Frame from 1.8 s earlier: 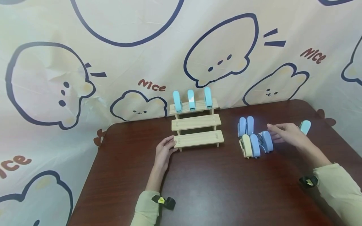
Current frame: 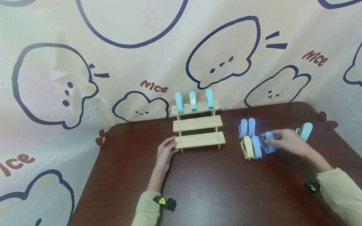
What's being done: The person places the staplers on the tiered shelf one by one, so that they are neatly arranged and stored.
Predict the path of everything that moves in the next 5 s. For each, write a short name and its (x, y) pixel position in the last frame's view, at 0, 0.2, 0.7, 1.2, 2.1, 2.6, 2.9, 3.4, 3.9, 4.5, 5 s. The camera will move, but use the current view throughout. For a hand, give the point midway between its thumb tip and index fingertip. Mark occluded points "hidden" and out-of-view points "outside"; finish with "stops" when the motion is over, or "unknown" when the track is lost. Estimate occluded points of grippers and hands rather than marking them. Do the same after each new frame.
blue stapler: (269, 143) (269, 142) (274, 136) (276, 126) (265, 116) (253, 114) (244, 115) (232, 117) (227, 118) (222, 118) (221, 117)
right hand: (263, 137) (263, 138) (271, 130) (276, 119) (263, 109) (249, 108) (241, 109) (229, 111) (223, 111) (219, 113) (216, 115)

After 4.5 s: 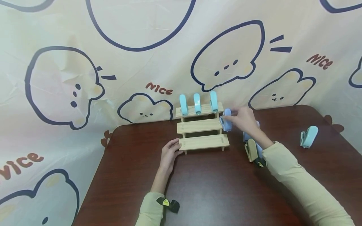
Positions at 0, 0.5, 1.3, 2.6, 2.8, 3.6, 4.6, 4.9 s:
right hand: (223, 115) (220, 117) (234, 110) (260, 137) (260, 139) (256, 143) (255, 143) (259, 142)

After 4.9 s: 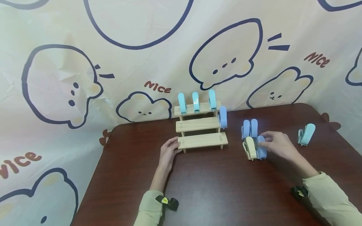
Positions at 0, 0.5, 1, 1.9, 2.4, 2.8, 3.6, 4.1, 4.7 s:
blue stapler: (261, 147) (266, 142) (267, 131) (257, 117) (249, 115) (240, 114) (219, 117) (211, 120) (206, 122)
right hand: (257, 140) (264, 133) (266, 123) (255, 108) (247, 106) (239, 105) (218, 109) (208, 112) (203, 115)

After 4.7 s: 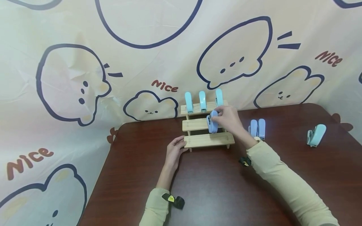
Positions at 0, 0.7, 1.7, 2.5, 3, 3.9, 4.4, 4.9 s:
right hand: (210, 115) (206, 114) (216, 112) (251, 115) (261, 120) (262, 124) (260, 124) (259, 125)

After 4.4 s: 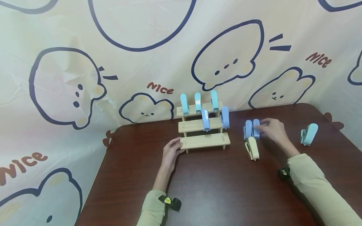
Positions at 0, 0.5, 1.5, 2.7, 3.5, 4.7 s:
blue stapler: (256, 128) (256, 128) (257, 128) (258, 119) (254, 113) (249, 108)
right hand: (255, 124) (254, 125) (255, 124) (256, 113) (253, 107) (249, 101)

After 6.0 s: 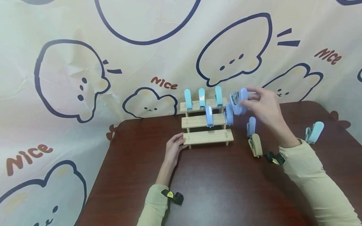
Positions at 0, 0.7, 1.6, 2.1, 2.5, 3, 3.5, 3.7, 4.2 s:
blue stapler: (240, 102) (225, 105) (206, 113) (200, 117) (198, 119) (195, 118) stops
right hand: (239, 95) (223, 99) (204, 107) (197, 111) (194, 114) (191, 114) (190, 114) (191, 114) (216, 113)

